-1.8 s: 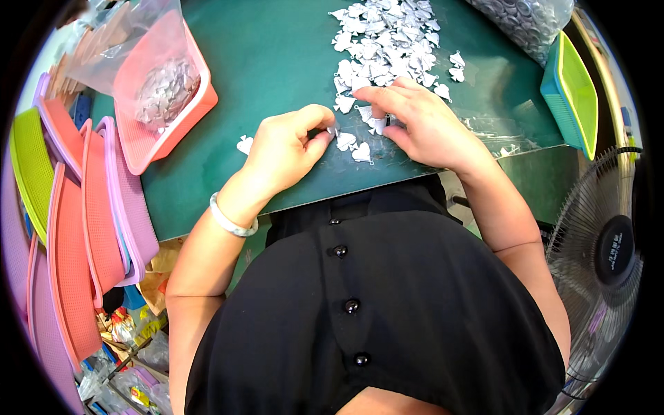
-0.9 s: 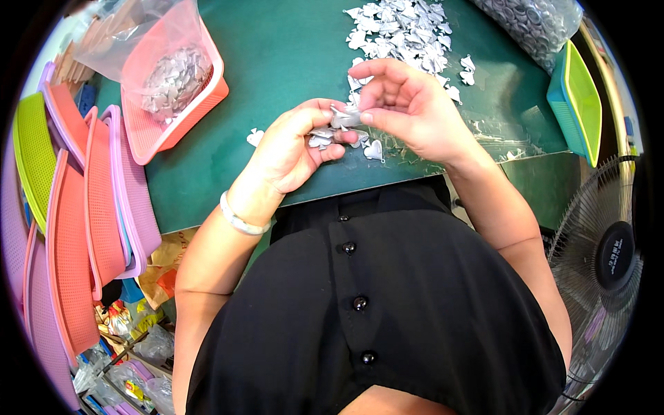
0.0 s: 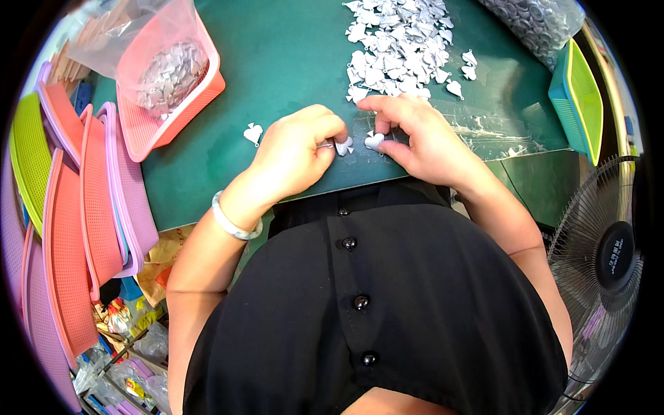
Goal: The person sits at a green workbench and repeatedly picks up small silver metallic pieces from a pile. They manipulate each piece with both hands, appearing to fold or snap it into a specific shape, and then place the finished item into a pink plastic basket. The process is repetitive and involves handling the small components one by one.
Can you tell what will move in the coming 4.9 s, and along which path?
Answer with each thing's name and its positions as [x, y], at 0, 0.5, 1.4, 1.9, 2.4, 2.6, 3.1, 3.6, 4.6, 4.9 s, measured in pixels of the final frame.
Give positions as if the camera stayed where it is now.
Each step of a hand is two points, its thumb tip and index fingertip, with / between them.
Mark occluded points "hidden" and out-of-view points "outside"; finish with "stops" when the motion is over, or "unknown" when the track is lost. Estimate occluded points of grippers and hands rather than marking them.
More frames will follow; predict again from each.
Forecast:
bunch of silver charms: hidden hidden hidden [320, 97] [319, 113] [324, 112] [319, 95] outside hidden hidden
left hand: [326, 139]/[338, 134] [339, 157]/[334, 139] [356, 106]/[348, 88] [339, 91]/[340, 90] [332, 80]/[335, 89] [331, 79]/[335, 85] [315, 63]/[327, 63] outside [370, 79]/[368, 58] [371, 79]/[374, 62]
right hand: [385, 145]/[365, 110] [387, 145]/[362, 110] [379, 84]/[365, 50] [380, 87]/[361, 53] [384, 71]/[370, 48] [375, 67]/[363, 43] [350, 79]/[335, 51] [417, 57]/[407, 40] [396, 81]/[386, 48] [401, 66]/[394, 42]

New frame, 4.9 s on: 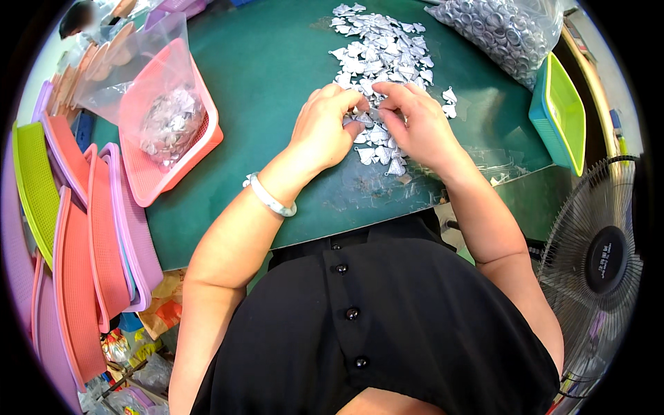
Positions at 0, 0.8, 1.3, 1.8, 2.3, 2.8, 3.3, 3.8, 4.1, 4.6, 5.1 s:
bunch of silver charms: hidden [361, 121] [357, 124] [354, 128] [350, 131] [349, 133] [347, 134] [346, 132] [345, 131] [346, 127] [320, 120]
left hand: [358, 126]/[360, 109] [335, 86]/[364, 89] [373, 143]/[374, 124] [364, 116]/[366, 129] [351, 100]/[367, 113] [374, 151]/[370, 135] [368, 143]/[367, 138] [374, 153]/[375, 133] [372, 142]/[369, 133] [348, 102]/[360, 106] [337, 101]/[341, 96]
right hand: [385, 112]/[377, 90] [392, 107]/[383, 88] [405, 149]/[394, 116] [402, 147]/[395, 113] [409, 116]/[404, 84] [405, 130]/[397, 92] [404, 133]/[397, 88] [404, 141]/[395, 91] [405, 143]/[398, 88] [385, 135]/[380, 75] [370, 168]/[359, 139]

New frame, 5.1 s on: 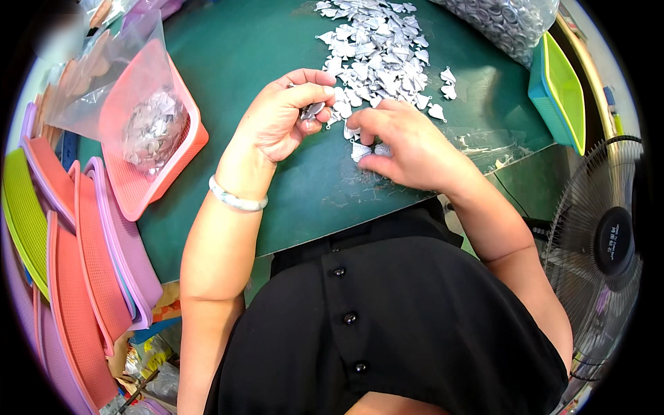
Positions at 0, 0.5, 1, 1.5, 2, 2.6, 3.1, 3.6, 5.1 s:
bunch of silver charms: [312, 110] [311, 99] [324, 111] [338, 122] [352, 135] [333, 123] [358, 146] [358, 150] [347, 152]
left hand: [330, 87]/[333, 82] [344, 107]/[343, 103] [345, 134]/[339, 121] [365, 171]/[354, 149] [372, 149]/[357, 144] [333, 104]/[343, 98] [380, 124]/[377, 126] [377, 123]/[377, 128] [379, 126]/[376, 118]
right hand: [370, 157]/[356, 127] [378, 158]/[358, 140] [401, 157]/[381, 132] [394, 127]/[382, 103] [416, 158]/[402, 125] [412, 173]/[397, 156] [411, 127]/[400, 104] [413, 115]/[394, 98] [413, 118]/[402, 101]

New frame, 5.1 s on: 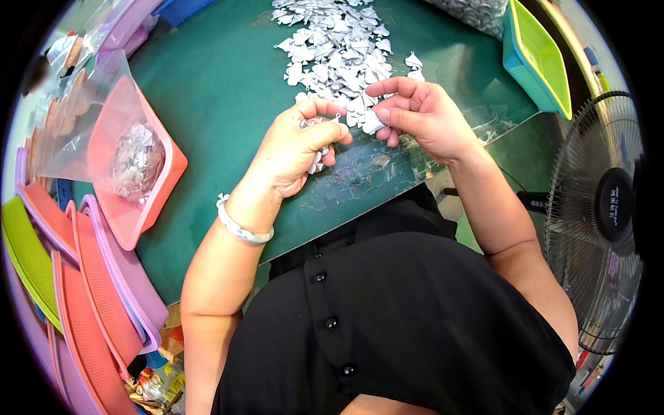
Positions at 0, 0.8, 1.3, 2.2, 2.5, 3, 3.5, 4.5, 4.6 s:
bunch of silver charms: [317, 156] [197, 78] hidden hidden hidden hidden hidden hidden hidden
left hand: [346, 125]/[343, 117] [240, 62]/[224, 57] [97, 93]/[88, 90] [356, 128]/[339, 117] [351, 128]/[336, 121] [347, 125]/[344, 119] [380, 145]/[378, 130] [394, 129]/[387, 120] [392, 129]/[386, 120]
right hand: [379, 111]/[367, 95] [375, 132]/[349, 103] [384, 116]/[362, 86] [398, 143]/[380, 108] [402, 119]/[387, 93] [399, 113]/[388, 86] [409, 103]/[400, 76] [401, 95]/[388, 72] [402, 92]/[390, 70]

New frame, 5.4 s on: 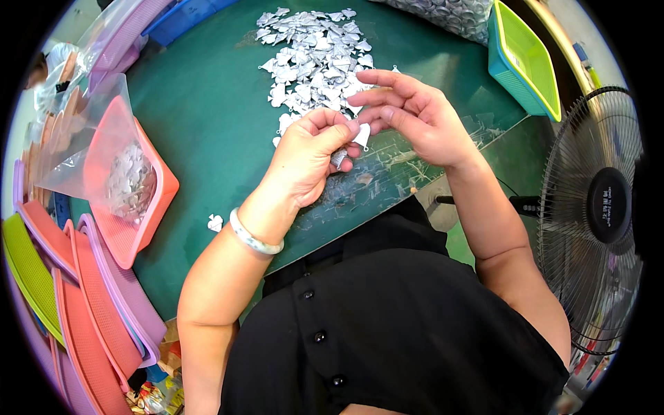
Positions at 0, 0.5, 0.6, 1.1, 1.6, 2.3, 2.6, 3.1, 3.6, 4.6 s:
bunch of silver charms: [340, 158] [328, 157] [334, 161] [329, 156] [317, 159] [324, 153] [326, 151] [329, 153] [333, 156] [327, 158]
left hand: [353, 124]/[349, 125] [337, 121]/[342, 122] [345, 124]/[348, 126] [331, 125]/[338, 119] [324, 123]/[336, 120] [314, 113]/[339, 122] [319, 114]/[340, 124] [324, 119]/[344, 124] [328, 117]/[346, 125] [326, 126]/[337, 125]
right hand: [379, 112]/[360, 78] [376, 115]/[364, 91] [374, 115]/[360, 93] [378, 106]/[363, 77] [377, 129]/[361, 101] [364, 126]/[350, 99] [372, 123]/[365, 92] [365, 118]/[359, 84] [366, 121]/[354, 94] [349, 107]/[334, 74]

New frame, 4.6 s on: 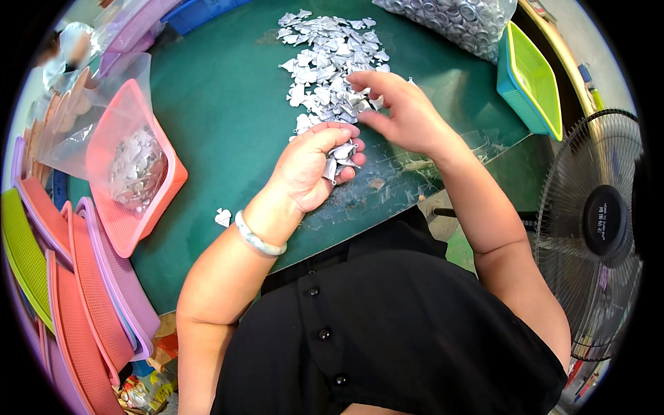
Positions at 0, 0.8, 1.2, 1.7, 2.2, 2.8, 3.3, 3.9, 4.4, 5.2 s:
bunch of silver charms: [340, 160] [338, 154] [335, 152] [336, 150] [252, 91] hidden hidden hidden hidden hidden
bunch of silver charms: hidden hidden hidden hidden hidden hidden hidden hidden [290, 138] [271, 135]
left hand: [343, 129]/[353, 129] [339, 120]/[346, 119] [338, 120]/[342, 119] [341, 113]/[354, 118] [251, 40]/[254, 51] [99, 89]/[96, 90] [296, 110]/[303, 90] [289, 125]/[289, 121] [284, 117]/[295, 115] [297, 133]/[293, 126]
right hand: [365, 112]/[354, 80] [369, 97]/[362, 79] [371, 97]/[362, 82] [367, 105]/[360, 87] [357, 108]/[343, 77] [357, 77]/[342, 48] [351, 115]/[319, 85] [336, 113]/[317, 89] [310, 111]/[303, 95] [341, 138]/[305, 114]

